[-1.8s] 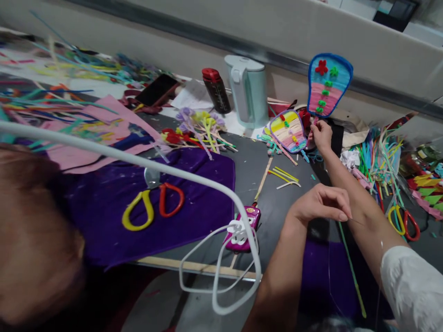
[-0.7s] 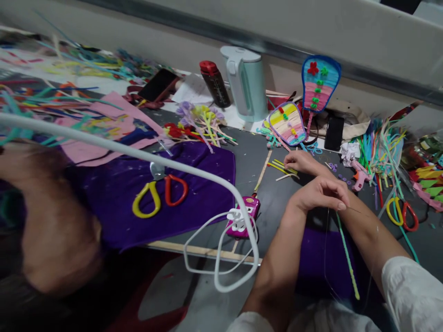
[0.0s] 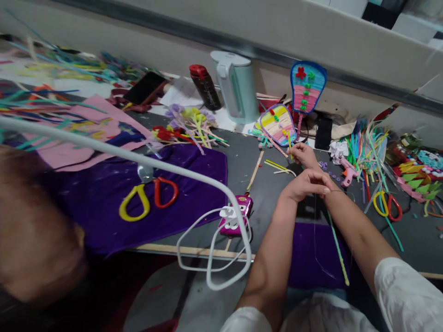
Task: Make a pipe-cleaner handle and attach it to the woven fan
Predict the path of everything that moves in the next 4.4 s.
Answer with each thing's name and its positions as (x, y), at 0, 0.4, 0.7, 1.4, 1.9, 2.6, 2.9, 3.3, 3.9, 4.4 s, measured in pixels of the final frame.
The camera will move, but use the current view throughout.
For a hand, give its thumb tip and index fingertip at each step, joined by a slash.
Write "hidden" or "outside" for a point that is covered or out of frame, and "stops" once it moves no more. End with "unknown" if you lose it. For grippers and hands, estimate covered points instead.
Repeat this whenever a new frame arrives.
wire fan frame with green stem: (335, 236) (337, 232) (337, 228) stops
short yellow pipe cleaner: (290, 146) (334, 150) (343, 171) (341, 171) (340, 173) (347, 174) (349, 172) (348, 172) (349, 174) (345, 173)
left hand: (332, 193)/(330, 192) (330, 183)/(327, 180) (330, 180)/(326, 178) (328, 175)/(322, 173) (327, 175)/(323, 172) (329, 175)/(323, 172) (330, 176)/(325, 173) (331, 175)/(327, 172) (334, 179)/(330, 177) (333, 177)/(329, 176)
right hand: (289, 151)/(291, 152) (326, 151)/(325, 151) (333, 174)/(331, 167) (327, 173)/(325, 174) (331, 174)/(326, 175) (328, 176)/(325, 175) (330, 175)/(327, 177) (330, 174)/(329, 176) (331, 174)/(335, 174) (332, 172)/(330, 174)

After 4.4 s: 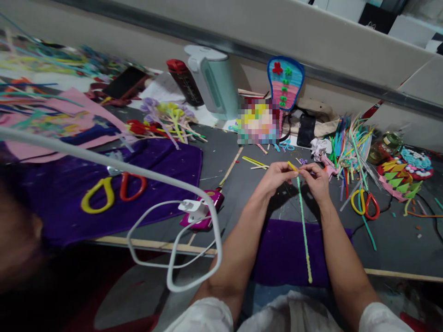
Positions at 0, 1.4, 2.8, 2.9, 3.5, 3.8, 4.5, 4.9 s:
short yellow pipe cleaner: (296, 170) (296, 168) (301, 171) (299, 169) (298, 171) (297, 168) (299, 170) (305, 169)

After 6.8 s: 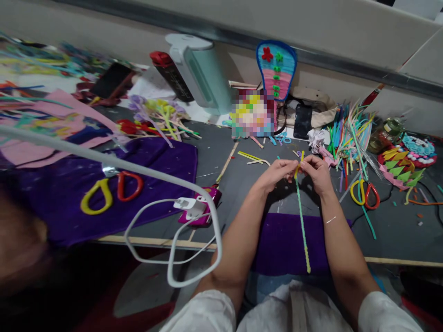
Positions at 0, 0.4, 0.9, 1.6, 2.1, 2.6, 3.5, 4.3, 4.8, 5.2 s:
left hand: (300, 163)/(299, 173) (299, 168)/(297, 176) (297, 172)/(294, 177) (299, 167)/(297, 171) (303, 164)/(299, 164) (297, 162)/(296, 162) (298, 164)/(294, 163) (297, 165)/(297, 160) (297, 165)/(298, 158) (299, 162)/(297, 159)
right hand: (300, 163)/(302, 167) (299, 166)/(301, 170) (298, 168)/(300, 171) (302, 162)/(304, 167) (304, 158)/(308, 164) (308, 156)/(309, 159) (314, 154)/(313, 157) stops

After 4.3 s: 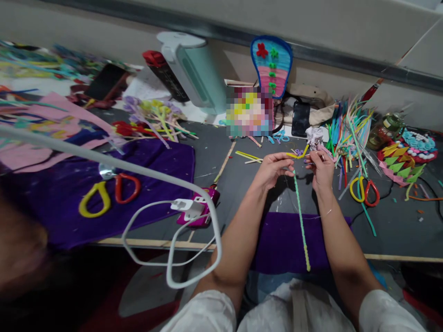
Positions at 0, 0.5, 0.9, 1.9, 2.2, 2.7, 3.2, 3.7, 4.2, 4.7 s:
short yellow pipe cleaner: (299, 157) (299, 157) (299, 156) (293, 159) (290, 160) (289, 159) (291, 160) (291, 160) stops
left hand: (294, 163)/(295, 158) (295, 163)/(296, 157) (296, 160)/(295, 157) (292, 161)/(289, 164) (295, 162)/(290, 166) (295, 163)/(293, 163) (292, 162)/(289, 165) (297, 164)/(293, 166) (296, 162)/(297, 162) (288, 160)/(292, 161)
right hand: (312, 151)/(312, 155) (311, 152)/(311, 155) (311, 151)/(311, 154) (297, 162)/(298, 155) (296, 161)/(297, 156) (297, 160)/(298, 162) (297, 165)/(295, 162) (295, 163)/(299, 164) stops

